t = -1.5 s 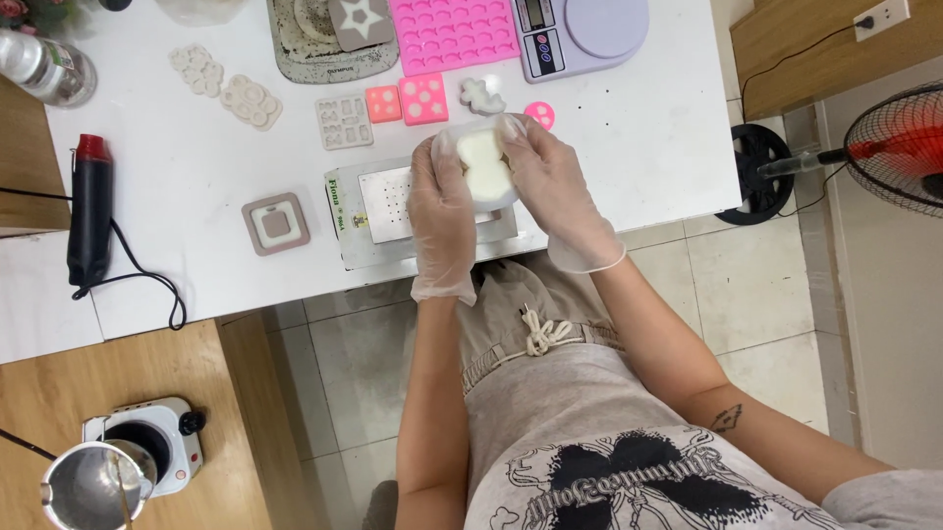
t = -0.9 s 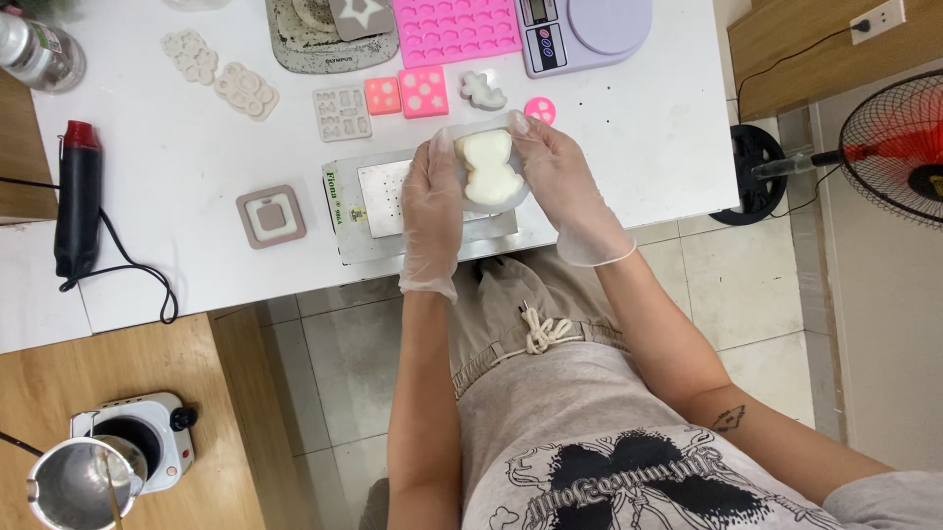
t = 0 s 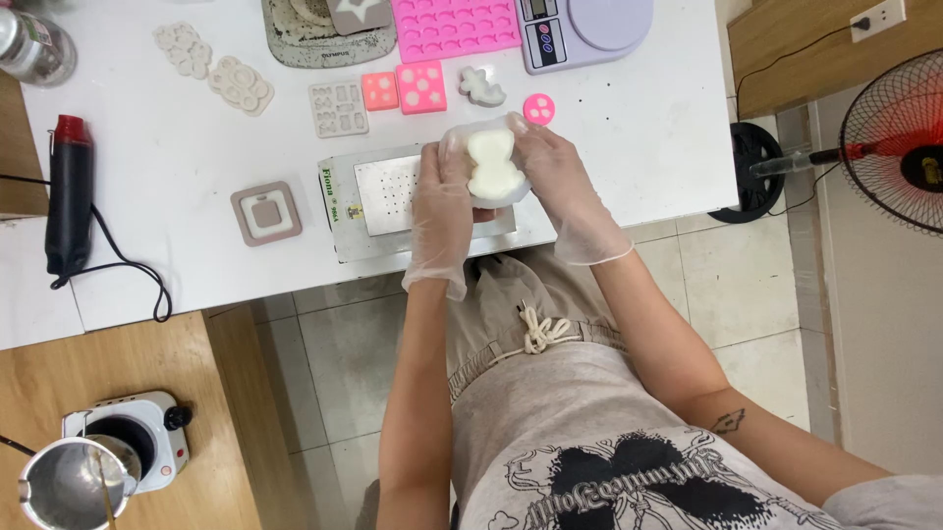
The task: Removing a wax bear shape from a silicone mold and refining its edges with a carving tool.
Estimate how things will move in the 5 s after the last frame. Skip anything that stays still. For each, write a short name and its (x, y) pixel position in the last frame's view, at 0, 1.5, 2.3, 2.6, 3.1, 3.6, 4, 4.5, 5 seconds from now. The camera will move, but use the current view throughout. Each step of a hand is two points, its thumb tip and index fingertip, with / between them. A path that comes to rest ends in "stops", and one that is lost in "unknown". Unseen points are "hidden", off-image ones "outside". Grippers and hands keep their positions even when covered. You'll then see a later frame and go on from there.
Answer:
cream wax bear figure: (494, 163) (501, 203) (524, 195) (536, 146) (566, 85) (544, 113) (528, 143) (460, 175) (459, 171)
translucent white silicone mold: (491, 165) (502, 215) (509, 220) (522, 204) (480, 215) (389, 205) (364, 192) (333, 195) (327, 198)
left hand: (455, 138)/(462, 144) (464, 169)/(480, 175) (493, 178)/(493, 199) (519, 177)/(508, 196) (473, 199)/(468, 204) (377, 200)/(371, 195) (343, 191)/(353, 183) (340, 201)/(366, 181) (322, 207)/(338, 183)
right hand: (511, 118)/(503, 121) (529, 202)/(474, 184) (542, 221)/(510, 173) (529, 184)/(534, 106) (571, 98)/(536, 48) (593, 85)/(495, 88) (556, 118)/(492, 108) (446, 196)/(460, 152) (446, 204)/(454, 144)

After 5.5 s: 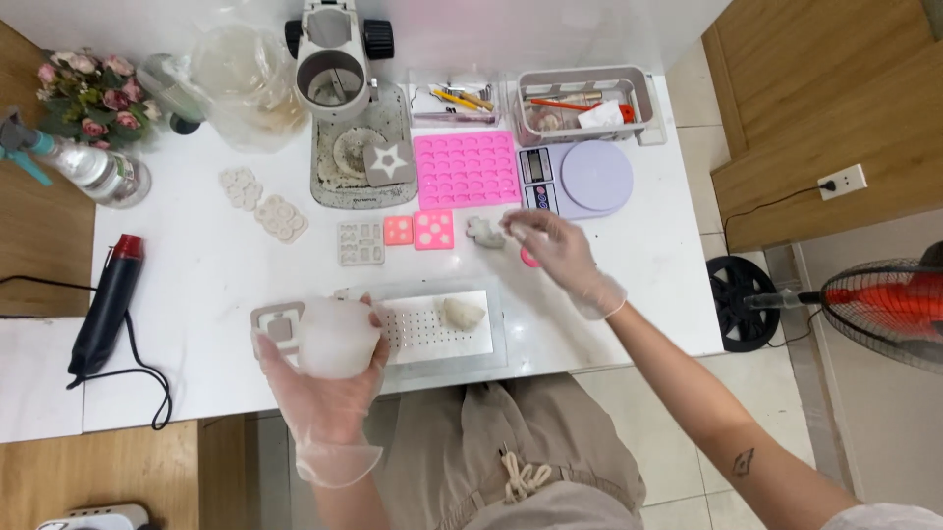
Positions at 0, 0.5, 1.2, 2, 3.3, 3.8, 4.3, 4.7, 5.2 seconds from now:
translucent white silicone mold: (337, 336) (340, 368) (305, 394) (283, 411) (336, 507) outside outside outside outside
yellow carving tool with white tips: (455, 100) (455, 100) (465, 122) (466, 102) (516, 309) outside hidden outside outside
left hand: (259, 338)/(321, 301) (302, 365)/(338, 329) (291, 410)/(301, 385) (238, 425)/(278, 392) outside/(330, 478) outside outside outside outside
right hand: (515, 237)/(510, 217) (478, 120)/(472, 108) (492, 124)/(488, 112) (484, 111)/(487, 107) (554, 242)/(544, 201) (458, 397)/(445, 406) outside outside outside

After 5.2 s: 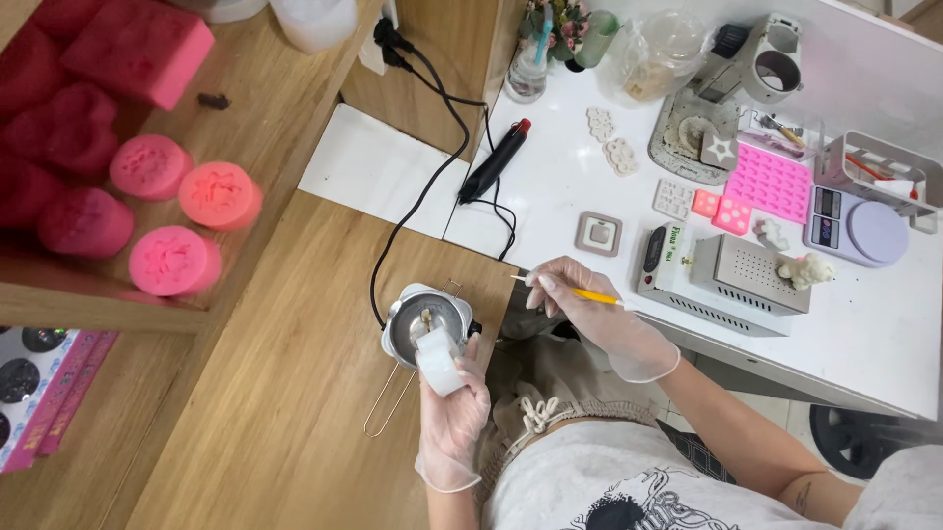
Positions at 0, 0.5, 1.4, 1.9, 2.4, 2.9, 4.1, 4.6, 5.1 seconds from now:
translucent white silicone mold: (441, 362) (439, 335) (427, 351) (433, 352) stops
yellow carving tool with white tips: (581, 291) (540, 286) (483, 317) (477, 303) (482, 315) (478, 312) (485, 302) (474, 296) (481, 309)
left hand: (419, 355)/(470, 339) (410, 333)/(457, 316) (386, 361)/(436, 344) (391, 356)/(438, 349) (396, 353)/(440, 343) (399, 357)/(442, 341) (400, 349)/(432, 348) stops
right hand: (543, 282)/(531, 280) (501, 285)/(511, 285) (445, 331)/(456, 327) (443, 314)/(457, 313) (444, 332)/(457, 325) (440, 326)/(452, 325) (444, 311)/(459, 317) (438, 305)/(453, 311) (443, 316)/(459, 321)

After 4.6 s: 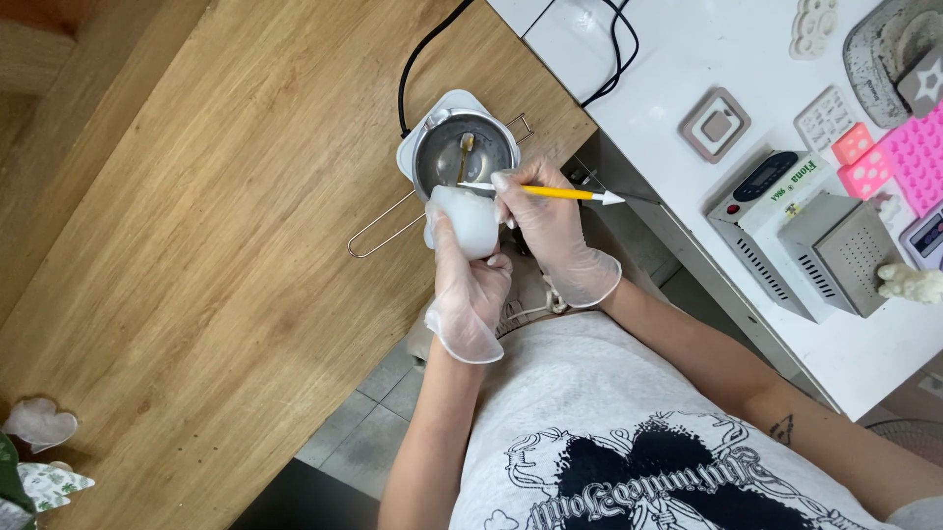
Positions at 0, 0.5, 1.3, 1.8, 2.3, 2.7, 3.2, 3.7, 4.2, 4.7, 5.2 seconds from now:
translucent white silicone mold: (463, 222) (462, 227) (458, 222) (449, 220) (448, 219) (458, 221) (466, 224) (455, 226) (445, 234) stops
yellow carving tool with white tips: (544, 191) (543, 210) (550, 203) (558, 209) (552, 211) (541, 205) (553, 207) (547, 207) (552, 216) (546, 216) (531, 224)
left hand: (429, 209)/(461, 225) (426, 212)/(463, 224) (419, 207)/(461, 222) (414, 209)/(455, 219) (409, 206)/(452, 218) (411, 201)/(460, 213) (428, 206)/(461, 216) (419, 207)/(453, 219) (406, 217)/(445, 226) (404, 214)/(442, 224) (409, 209)/(438, 225)
right hand: (496, 178)/(509, 194) (495, 194)/(511, 209) (506, 188)/(520, 205) (511, 192)/(528, 208) (504, 200)/(520, 216) (501, 191)/(516, 205) (505, 201)/(522, 212) (500, 203)/(518, 209) (504, 212)/(522, 219) (499, 210)/(514, 219) (487, 205)/(500, 218)

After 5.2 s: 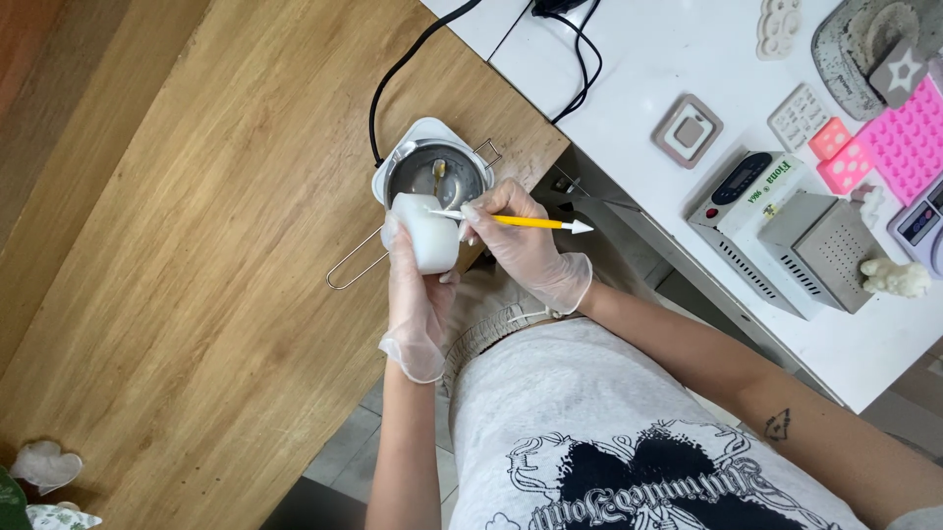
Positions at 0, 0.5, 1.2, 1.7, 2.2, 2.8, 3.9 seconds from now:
translucent white silicone mold: (423, 233) (417, 230) (420, 226) (419, 230) (418, 224) (413, 221) (407, 212)
yellow carving tool with white tips: (513, 221) (506, 212) (509, 209) (519, 204) stops
left hand: (386, 215)/(420, 227) (397, 209)/(419, 225) (399, 205)/(419, 219) (395, 208)/(419, 225) (395, 206)/(416, 214) (393, 213)/(408, 206) (389, 208)/(402, 200)
right hand: (466, 205)/(481, 217) (460, 199)/(475, 216) (464, 193)/(478, 207) (478, 189)/(490, 206) (475, 194)/(488, 210) (483, 189)/(493, 204) (472, 197)/(483, 208)

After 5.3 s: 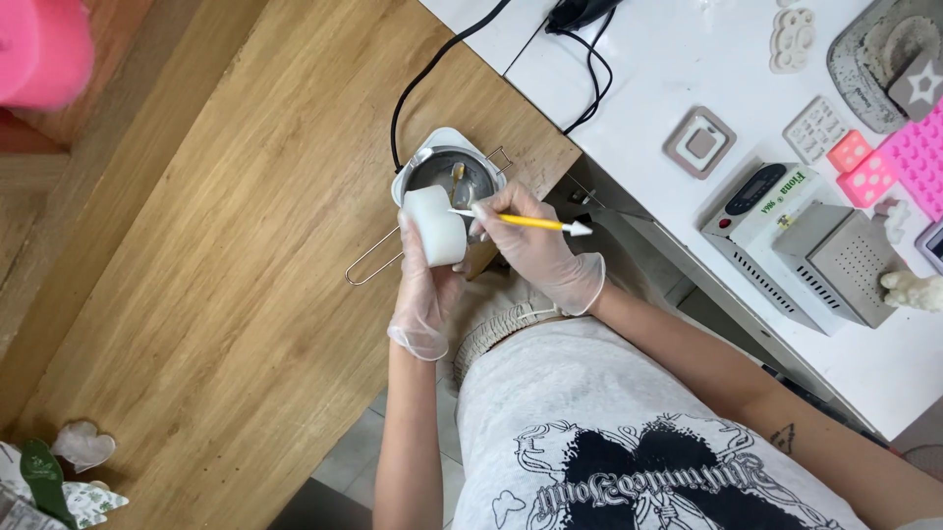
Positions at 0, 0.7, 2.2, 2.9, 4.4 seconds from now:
translucent white silicone mold: (435, 225) (449, 237) (447, 244) stops
left hand: (392, 207)/(436, 211) (416, 206)/(457, 233) (414, 215)/(461, 244) (422, 219)/(461, 244) (415, 218)/(462, 245)

